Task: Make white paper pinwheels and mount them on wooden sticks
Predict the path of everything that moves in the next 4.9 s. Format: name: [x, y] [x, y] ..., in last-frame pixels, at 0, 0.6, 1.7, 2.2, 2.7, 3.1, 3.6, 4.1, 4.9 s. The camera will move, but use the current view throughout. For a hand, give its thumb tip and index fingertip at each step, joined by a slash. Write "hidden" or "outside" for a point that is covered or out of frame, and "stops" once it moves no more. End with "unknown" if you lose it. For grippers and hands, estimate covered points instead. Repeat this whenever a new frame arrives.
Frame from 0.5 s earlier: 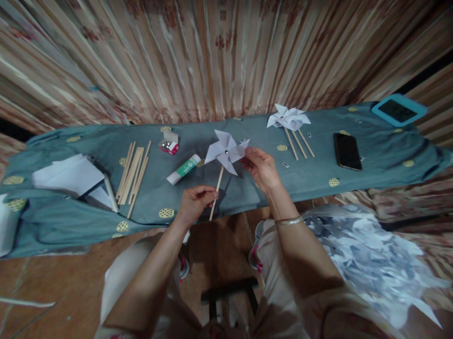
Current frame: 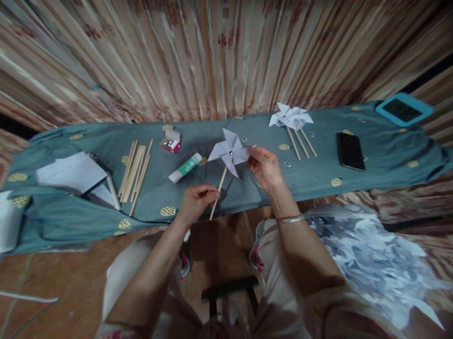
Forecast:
white paper pinwheel on a wooden stick: [231, 153] [225, 150] [224, 149] [231, 154] [228, 152] [225, 150] [223, 148] stops
right hand: [247, 148]/[250, 152] [239, 155]/[243, 157] [228, 161]/[229, 165] [249, 148]/[250, 144] [246, 150]/[248, 151] [242, 153]/[245, 154] [236, 156]/[240, 158] [231, 159]/[235, 162] [239, 154]/[241, 156]

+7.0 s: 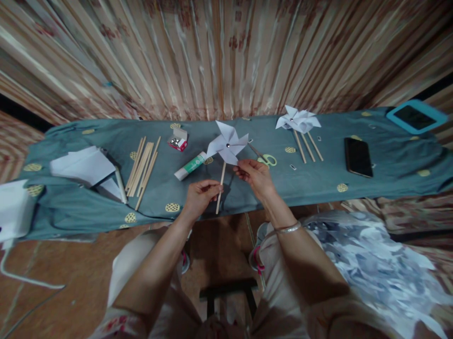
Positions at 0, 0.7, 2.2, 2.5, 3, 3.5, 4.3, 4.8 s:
white paper pinwheel on a wooden stick: [228, 146] [229, 146] [253, 121] [258, 97] [285, 117] [283, 120] stops
left hand: [226, 186]/[222, 187] [227, 187]/[223, 186] [240, 182]/[239, 180] [243, 185]/[242, 184] [243, 187]/[242, 186] [243, 187]/[243, 186] [224, 191]/[223, 196] outside
right hand: [234, 161]/[238, 165] [228, 165]/[232, 169] [244, 159]/[245, 164] [257, 139]/[258, 142] [287, 141]/[290, 141] [285, 141]/[291, 140] [223, 179]/[220, 172] [223, 177]/[224, 166]

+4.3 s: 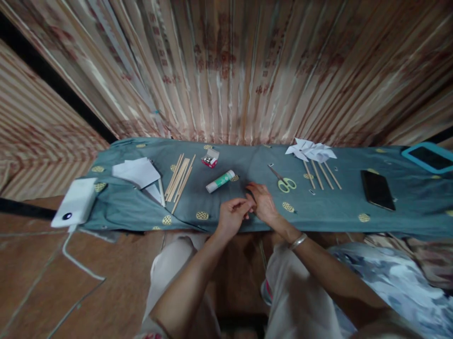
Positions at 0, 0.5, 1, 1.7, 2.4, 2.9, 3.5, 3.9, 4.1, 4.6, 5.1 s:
square white paper sheet: [143, 171] [143, 171] [143, 171] [145, 170] [150, 172] [240, 179] [250, 186] [257, 193] [255, 207] [254, 210] [252, 211]
left hand: [255, 203]/[252, 208] [265, 274]/[277, 282] [171, 230]/[176, 249] [155, 181]/[155, 178] [153, 171]/[156, 171] [227, 169]/[221, 169] [240, 176]/[235, 177] [248, 182]/[242, 181] [251, 187]/[246, 183] [255, 191]/[249, 193] [254, 194]/[248, 194]
right hand: [248, 194]/[244, 188] [247, 193]/[248, 183] [247, 194]/[248, 184] [247, 194]/[248, 184] [247, 193]/[248, 183] [250, 186]/[249, 179] [263, 181]/[263, 183] [268, 179]/[269, 180] [260, 188]/[260, 187] [253, 192]/[256, 184] [249, 196]/[250, 187]

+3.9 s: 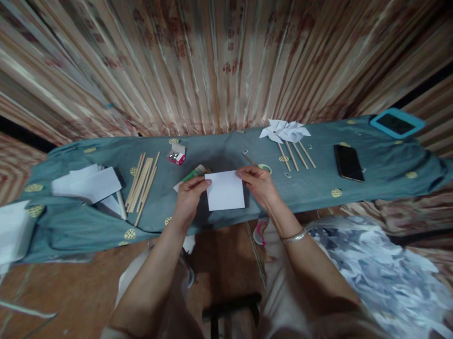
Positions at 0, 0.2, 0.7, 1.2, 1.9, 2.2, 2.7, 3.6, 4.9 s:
square white paper sheet: [225, 190] [225, 205] [225, 209] [222, 211] [218, 208] [223, 210] [219, 207] [218, 196] [227, 199]
left hand: [214, 180]/[210, 178] [218, 184]/[214, 180] [223, 189]/[219, 190] [222, 191]/[217, 192] [214, 188]/[210, 190] [218, 189]/[214, 189] [213, 186]/[209, 187] [209, 178]/[206, 179] [219, 211]/[222, 208]
right hand: [235, 173]/[238, 173] [228, 184]/[229, 183] [221, 190]/[226, 179] [217, 195]/[220, 183] [222, 196]/[224, 185] [220, 196]/[222, 185] [224, 195]/[227, 185] [231, 185]/[231, 176] [235, 210]/[232, 212]

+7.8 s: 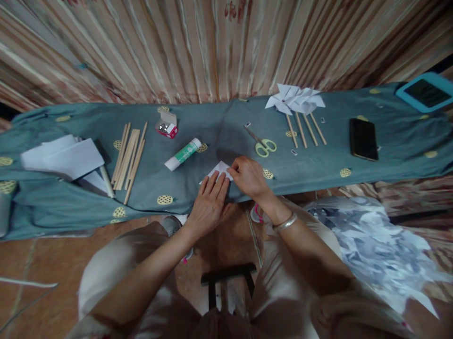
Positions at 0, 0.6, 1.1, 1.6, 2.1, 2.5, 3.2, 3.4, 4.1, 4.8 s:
left hand: [229, 202]/[230, 180] [229, 202]/[229, 180] [230, 203]/[230, 180] [224, 202]/[225, 181] [205, 202]/[204, 184] [207, 201]/[206, 180] [215, 185]/[224, 165] [219, 184]/[226, 177] [218, 188]/[222, 187] [208, 187]/[212, 187]
right hand: [229, 168]/[230, 173] [230, 167]/[230, 172] [230, 175]/[230, 169] [235, 177]/[233, 170] [248, 178]/[240, 171] [250, 177]/[240, 169] [225, 185]/[226, 187] [230, 183]/[227, 186] [243, 184]/[230, 178] [232, 179]/[234, 182]

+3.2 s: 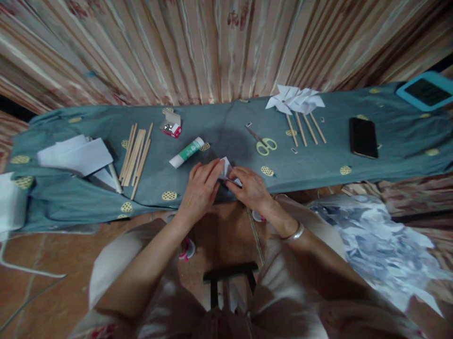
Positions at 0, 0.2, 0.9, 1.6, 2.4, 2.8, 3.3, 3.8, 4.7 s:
left hand: [217, 182]/[226, 162] [221, 181]/[227, 174] [220, 184]/[224, 184] [211, 183]/[214, 184] [221, 200]/[229, 183] [220, 199]/[228, 181] [222, 199]/[228, 180] [222, 199]/[227, 180] [212, 200]/[219, 188]
right hand: [227, 182]/[227, 184] [231, 179]/[228, 182] [244, 180]/[231, 175] [233, 176]/[235, 179] [232, 173]/[232, 176] [232, 173]/[233, 176] [233, 172]/[232, 176] [233, 172]/[232, 175] [242, 177]/[240, 174]

